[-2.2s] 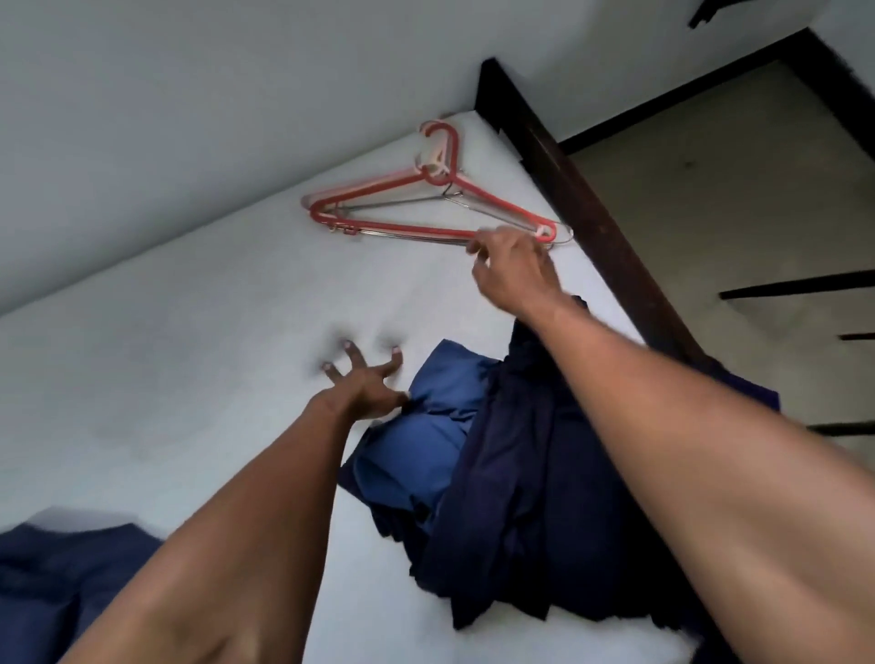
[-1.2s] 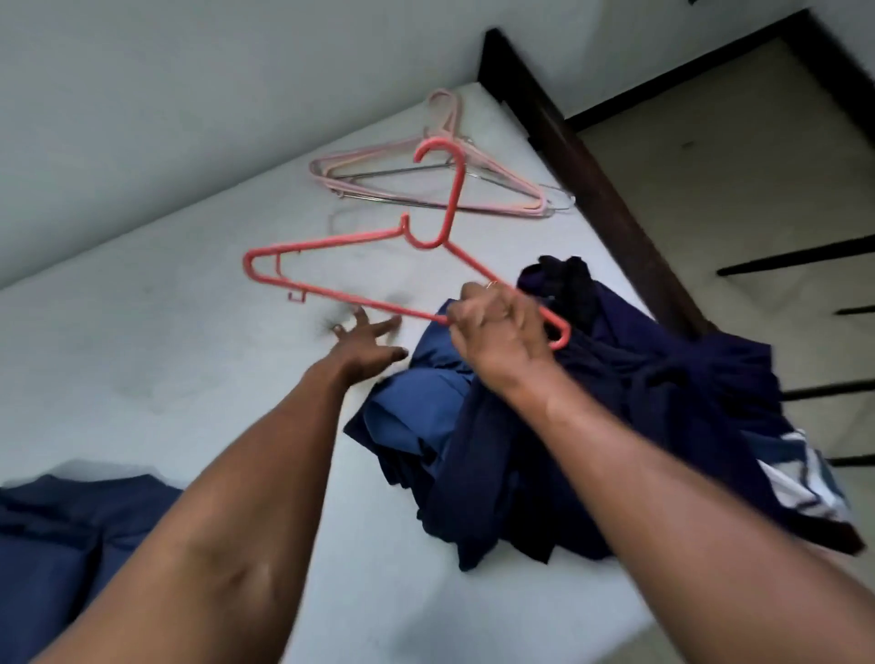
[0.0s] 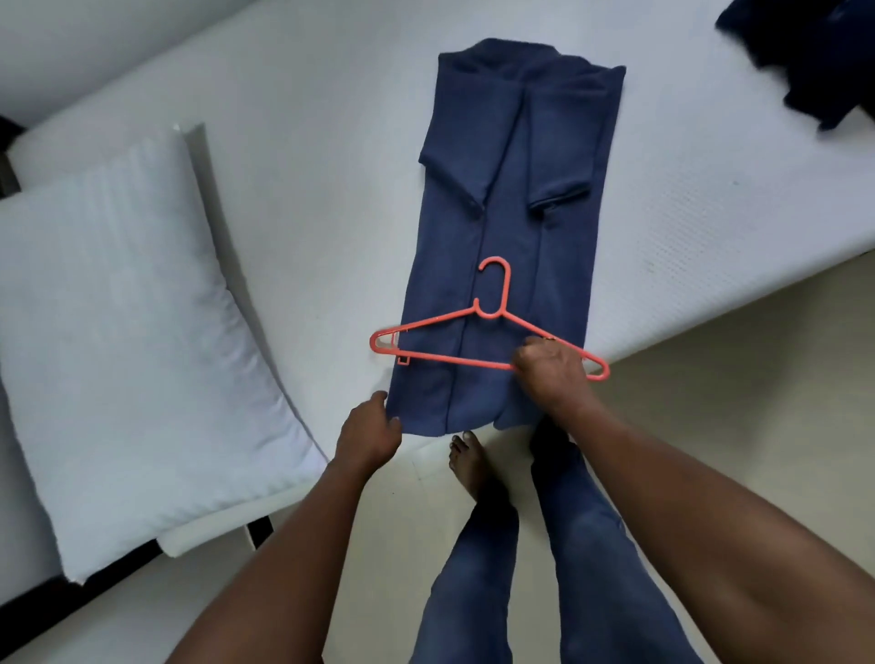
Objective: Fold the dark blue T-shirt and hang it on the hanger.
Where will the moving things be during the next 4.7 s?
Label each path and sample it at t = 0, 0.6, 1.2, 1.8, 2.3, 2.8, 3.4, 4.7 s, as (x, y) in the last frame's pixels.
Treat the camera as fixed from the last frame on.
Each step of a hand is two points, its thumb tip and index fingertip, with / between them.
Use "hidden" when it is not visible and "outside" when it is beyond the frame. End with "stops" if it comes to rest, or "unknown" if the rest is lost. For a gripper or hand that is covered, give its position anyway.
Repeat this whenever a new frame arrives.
red plastic hanger: (489, 318) (489, 317) (489, 317) (491, 315) (492, 314) (492, 316) (487, 349) (478, 395)
dark blue T-shirt: (506, 240) (505, 240) (506, 242) (509, 227) (509, 215) (506, 225) (506, 220) (502, 242)
left hand: (395, 419)/(386, 400) (404, 408)/(392, 405) (407, 408)/(400, 402) (421, 324)/(426, 323) (413, 326)/(417, 318) (482, 305)/(472, 281) (463, 353)/(474, 347) (451, 396)/(452, 382)
right hand: (537, 381)/(535, 380) (530, 416)/(542, 410) (540, 406)/(549, 397) (566, 386)/(562, 375) (603, 354)/(592, 359) (509, 381)/(521, 353) (510, 383)/(537, 331) (434, 345)/(427, 341)

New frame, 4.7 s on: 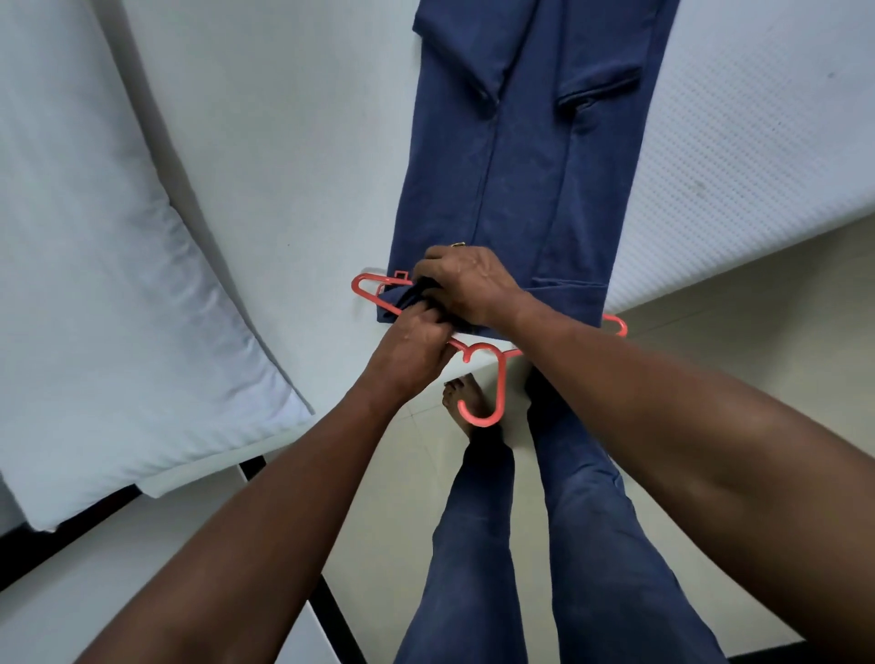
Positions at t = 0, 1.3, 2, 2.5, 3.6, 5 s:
red plastic hanger: (481, 346) (488, 349) (488, 349) (488, 349) (488, 349) (513, 188)
dark blue T-shirt: (520, 151) (526, 132) (533, 116) (550, 42) (542, 17) (543, 7)
left hand: (449, 344)/(449, 327) (431, 280)/(413, 250) (406, 237)/(405, 230) outside outside (380, 128)/(359, 92)
right hand: (429, 283)/(421, 278) (539, 294)/(539, 266) (608, 266)/(613, 261) outside outside (667, 187)/(678, 189)

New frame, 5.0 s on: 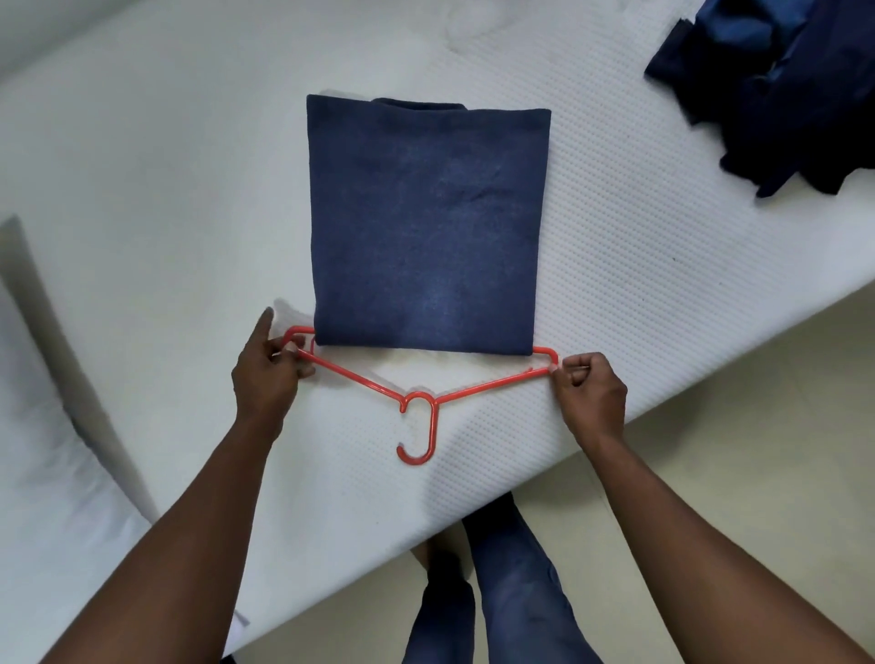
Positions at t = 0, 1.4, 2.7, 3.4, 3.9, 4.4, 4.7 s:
dark blue T-shirt: (427, 226) (480, 623) hidden hidden hidden hidden hidden

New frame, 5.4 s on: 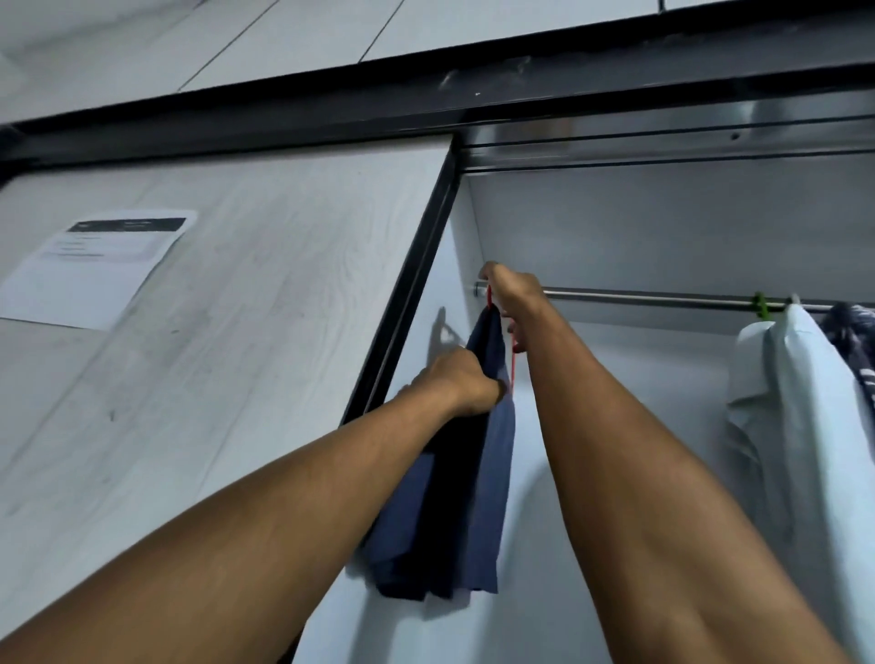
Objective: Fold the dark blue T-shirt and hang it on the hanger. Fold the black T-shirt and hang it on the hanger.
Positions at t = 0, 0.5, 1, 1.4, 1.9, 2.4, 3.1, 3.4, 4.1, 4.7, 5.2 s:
red plastic hanger: (503, 315) (468, 316) (471, 315) (471, 315) hidden hidden hidden hidden hidden hidden hidden
dark blue T-shirt: (451, 479) (432, 478) (446, 491) (446, 456) (446, 456) hidden hidden hidden hidden hidden hidden
left hand: (517, 391)/(490, 383) (448, 410)/(437, 348) (441, 460)/(437, 419) outside/(407, 648) unknown
right hand: (485, 282)/(485, 300) (439, 275)/(446, 303) (463, 370)/(457, 389) outside unknown

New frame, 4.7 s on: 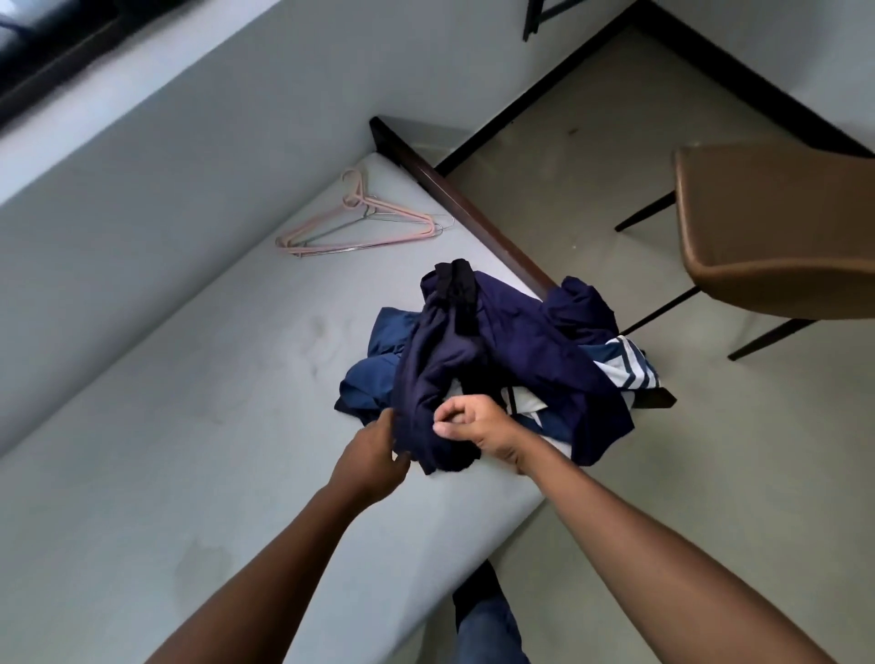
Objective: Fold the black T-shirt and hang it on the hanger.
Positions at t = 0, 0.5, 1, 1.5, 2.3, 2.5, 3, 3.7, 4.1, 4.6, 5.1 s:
black T-shirt: (440, 383) (353, 484) outside hidden hidden hidden hidden outside outside outside (232, 573)
left hand: (412, 450)/(404, 419) (313, 451)/(324, 409) unknown
right hand: (432, 436)/(435, 425) (290, 452)/(272, 445) unknown

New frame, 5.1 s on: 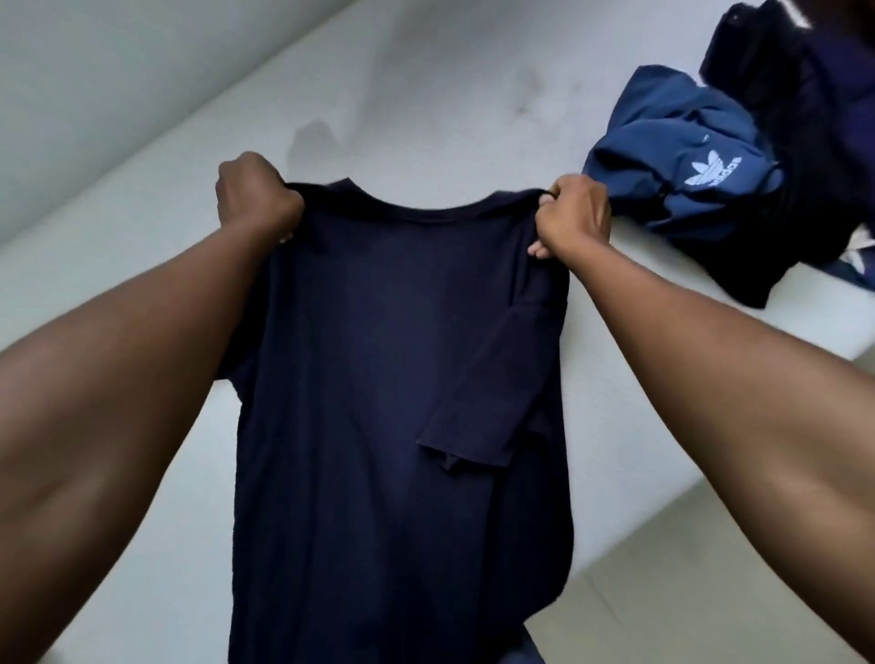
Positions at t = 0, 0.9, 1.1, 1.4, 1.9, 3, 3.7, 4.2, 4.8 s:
black T-shirt: (403, 424) (382, 366) (385, 389) (379, 401) (367, 399) (404, 381) (407, 387) (402, 394) (400, 424)
left hand: (266, 213)/(283, 215) (264, 566)/(228, 551) (266, 572)/(235, 569) (232, 602)/(230, 596) (229, 592)/(213, 555) (387, 457)/(392, 439) (233, 448)/(179, 446) (243, 527)/(227, 514) (217, 615)/(201, 603)
right hand: (552, 198)/(544, 217) (514, 524)/(557, 497) (511, 559)/(561, 551) (540, 587)/(547, 585) (557, 554)/(571, 533) (658, 374)/(665, 391) (567, 464)/(589, 469) (543, 544)/(571, 524) (542, 633)/(553, 629)

